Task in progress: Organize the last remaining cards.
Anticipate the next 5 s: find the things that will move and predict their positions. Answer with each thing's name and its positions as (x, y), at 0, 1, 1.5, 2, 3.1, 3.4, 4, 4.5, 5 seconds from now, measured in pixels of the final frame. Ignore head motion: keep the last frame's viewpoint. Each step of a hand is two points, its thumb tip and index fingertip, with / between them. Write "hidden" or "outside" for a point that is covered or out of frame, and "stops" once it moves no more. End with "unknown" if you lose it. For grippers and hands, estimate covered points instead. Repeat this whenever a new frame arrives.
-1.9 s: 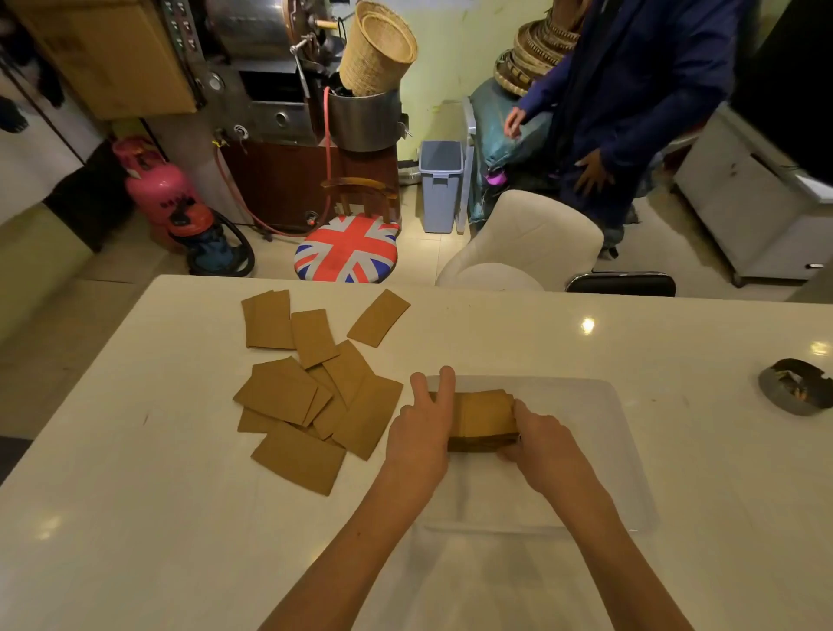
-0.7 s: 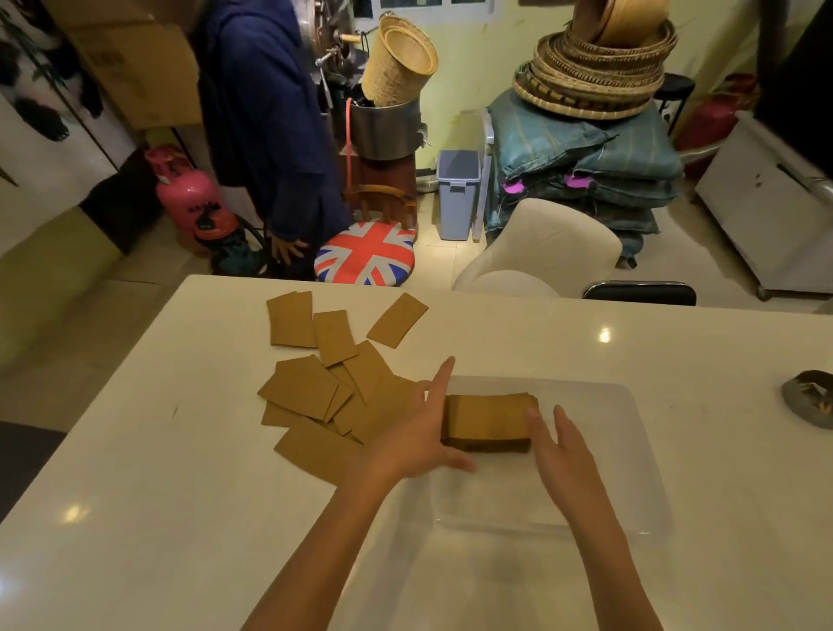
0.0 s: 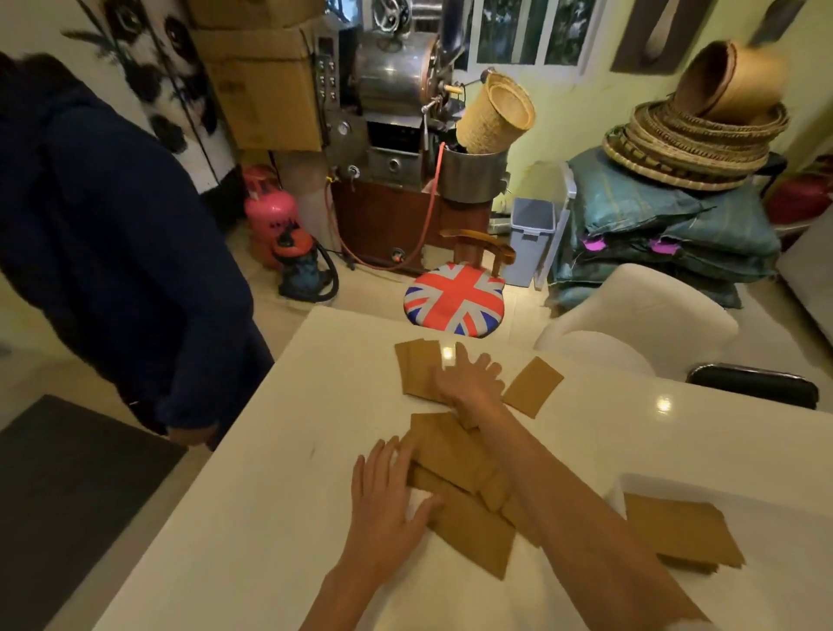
bunch of brown cards: (462, 475) (461, 523) (440, 536) (403, 539) (433, 537) (424, 548) (417, 550) (399, 550) (396, 546)
left hand: (437, 488)/(411, 437) (400, 481)/(399, 461) (407, 467)/(399, 443) (369, 513)/(354, 474) (398, 562)/(420, 533) (399, 578)/(417, 530) (393, 588)/(403, 545) (385, 582)/(375, 534) (392, 563)/(390, 538)
right hand: (428, 363)/(461, 350) (487, 418)/(496, 409) (444, 565)/(479, 538) (477, 541)/(496, 522) (453, 561)/(508, 499) (462, 540)/(461, 532) (520, 533)/(512, 519) (437, 541)/(410, 545) (376, 542)/(381, 527)

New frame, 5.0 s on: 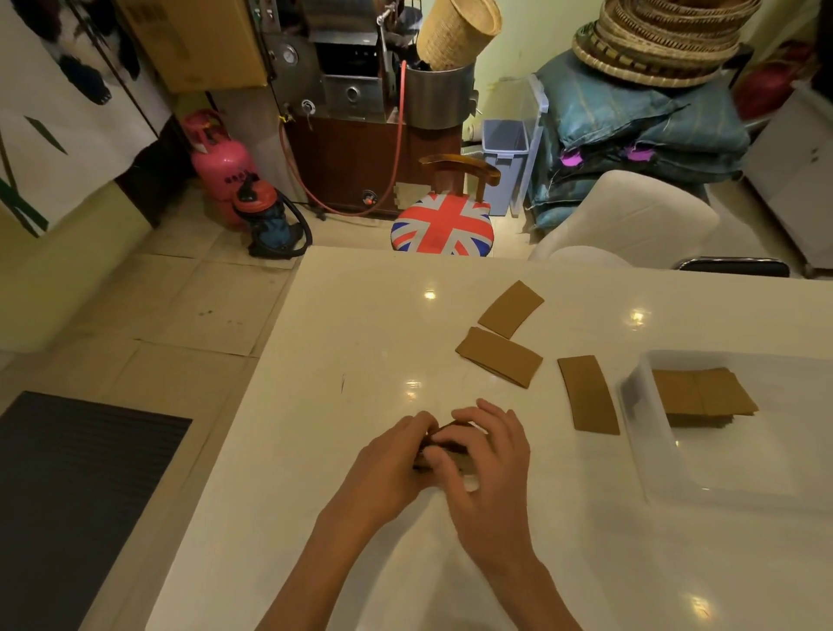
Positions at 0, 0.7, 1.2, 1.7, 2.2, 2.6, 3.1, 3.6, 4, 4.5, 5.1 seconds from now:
bunch of brown cards: (445, 450) (467, 457) (446, 456) (491, 449) (483, 449) (466, 457) (470, 451) (472, 440) stops
left hand: (446, 464)/(440, 443) (454, 477)/(446, 446) (430, 484)/(427, 457) (444, 463)/(442, 442) (453, 467)/(444, 443) (464, 477)/(451, 441) (463, 458)/(459, 414) (450, 416)/(427, 384) (444, 405)/(436, 388) (443, 405)/(438, 389) (437, 408)/(458, 414)
right hand: (437, 442)/(437, 430) (523, 443)/(506, 434) (435, 459)/(405, 430) (575, 431)/(596, 400) (548, 428)/(536, 417) (514, 420)/(502, 429) (474, 435)/(499, 417) (506, 418)/(513, 395) (506, 418)/(521, 393) (514, 416)/(526, 391) (513, 416)/(502, 411)

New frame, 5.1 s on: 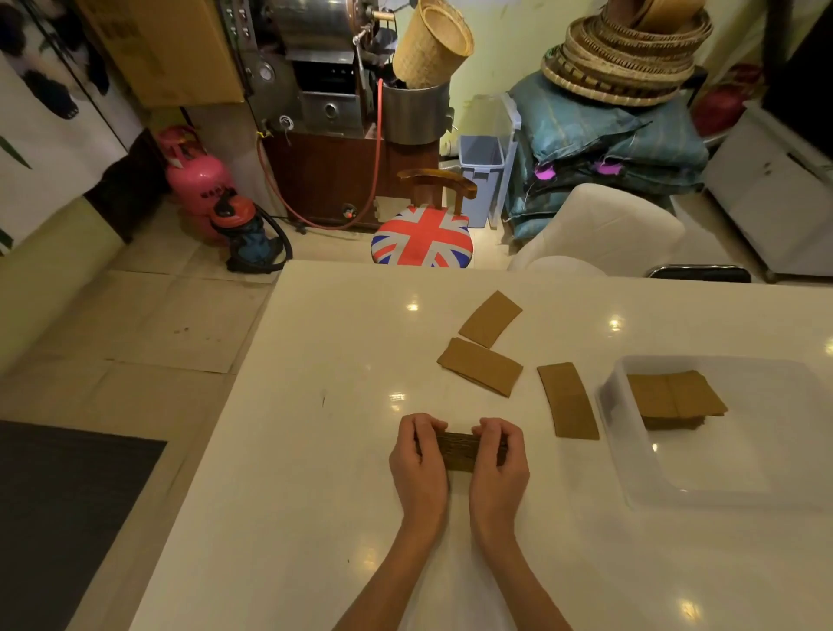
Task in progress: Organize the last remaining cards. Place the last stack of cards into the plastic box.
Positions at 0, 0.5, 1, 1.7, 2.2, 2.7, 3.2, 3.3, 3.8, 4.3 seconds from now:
bunch of brown cards: (458, 450) (463, 447) (437, 400) (636, 475) (794, 416) (803, 412) (758, 447) (736, 456) (691, 459) (704, 468)
left hand: (420, 420)/(441, 425) (427, 414)/(449, 425) (435, 366)/(437, 351) (626, 383)/(622, 368) outside/(738, 349) (827, 382)/(718, 354) (664, 403)/(640, 372) (656, 407)/(635, 375) (643, 412)/(619, 382) (640, 413)/(627, 381)
right hand: (496, 426)/(484, 420) (501, 423)/(483, 428) (520, 400)/(522, 389) (576, 537)/(597, 389) (777, 434)/(711, 415) (784, 423)/(750, 377) (773, 455)/(759, 430) (749, 457)/(744, 434) (710, 471)/(707, 462) (708, 469)/(716, 474)

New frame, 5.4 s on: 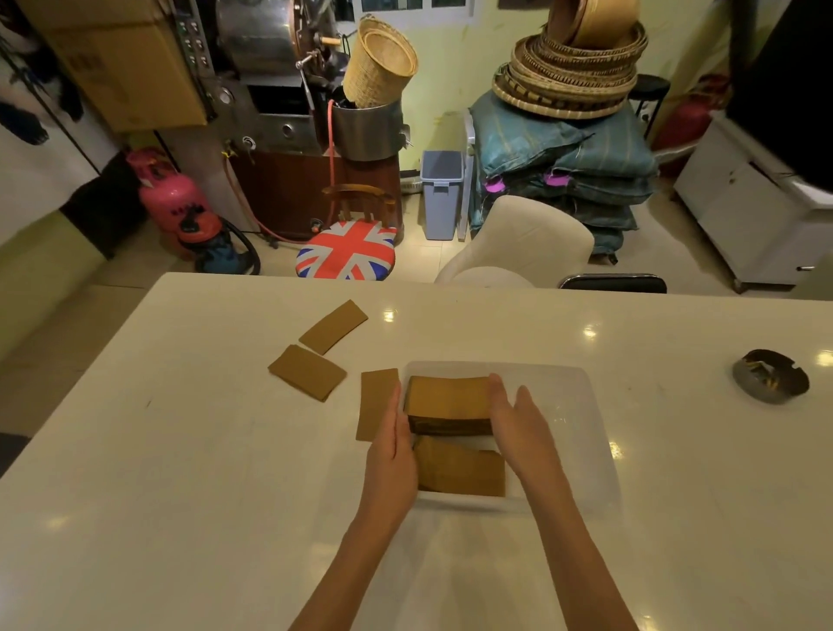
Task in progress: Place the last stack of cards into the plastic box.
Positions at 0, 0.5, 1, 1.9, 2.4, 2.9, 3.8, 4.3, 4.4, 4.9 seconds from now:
bunch of brown cards: (459, 468) (434, 463) (419, 468) stops
small bunch of brown cards: (307, 372) (307, 372) (307, 372) (281, 400) (290, 397) (296, 401) (262, 483) (233, 478) (227, 474) (210, 424)
left hand: (401, 412)/(394, 380) (402, 417)/(401, 380) (358, 397)/(364, 368) (278, 404)/(254, 388) (285, 421)/(252, 409) (279, 407)/(260, 382) (250, 474)/(252, 448) (234, 445)/(231, 429) (229, 437)/(226, 421) (210, 433)/(195, 404)
right hand: (492, 375)/(513, 385) (443, 458)/(423, 429) (412, 437)/(386, 422) (351, 371)/(367, 347) (330, 355)/(320, 328) (316, 366)/(317, 320) (295, 450)/(308, 447) (282, 445)/(288, 429) (281, 447)/(278, 432) (204, 422)/(215, 415)

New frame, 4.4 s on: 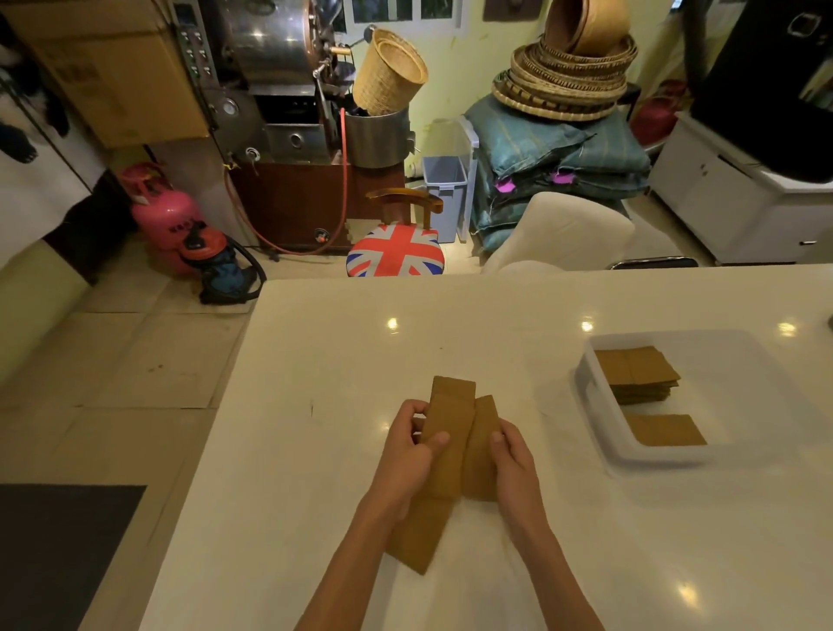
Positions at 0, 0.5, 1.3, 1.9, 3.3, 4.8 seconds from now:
small bunch of brown cards: (450, 462) (462, 407) (452, 437) (445, 433) (450, 431) (746, 367)
left hand: (445, 425)/(438, 410) (454, 418)/(446, 389) (459, 451)/(458, 429) (420, 406)/(427, 396) (417, 405)/(429, 409) (774, 326)/(700, 331)
right hand: (499, 429)/(488, 415) (479, 403)/(451, 401) (447, 416)/(456, 418) (455, 422)/(471, 399) (475, 414)/(472, 406) (778, 376)/(731, 343)

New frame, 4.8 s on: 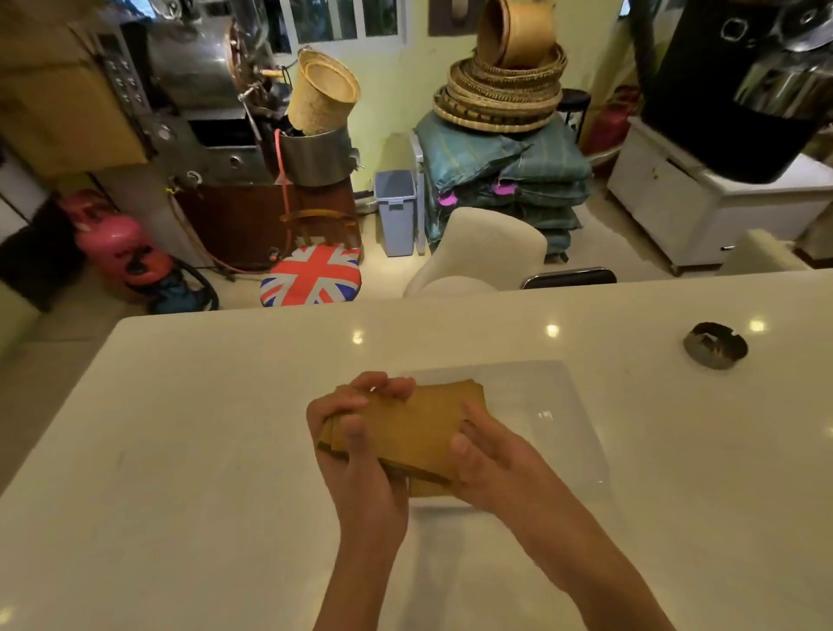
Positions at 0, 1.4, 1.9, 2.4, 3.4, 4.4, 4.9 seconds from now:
clear plastic box: (508, 435) (508, 435) (508, 435) (508, 435) (497, 437) (377, 423) (376, 416)
small bunch of brown cards: (397, 432) (449, 468) (438, 472) (455, 473) stops
left hand: (381, 394)/(374, 390) (395, 404)/(391, 388) (383, 405)/(394, 391) (384, 405)/(390, 389) (402, 404)/(387, 386) (308, 441)/(276, 396) (323, 501)/(280, 418)
right hand: (444, 437)/(452, 393) (472, 465)/(473, 466) (446, 483)/(418, 446) (500, 418)/(485, 415) (537, 366)/(534, 347) (414, 484)/(466, 396) (422, 484)/(481, 405)

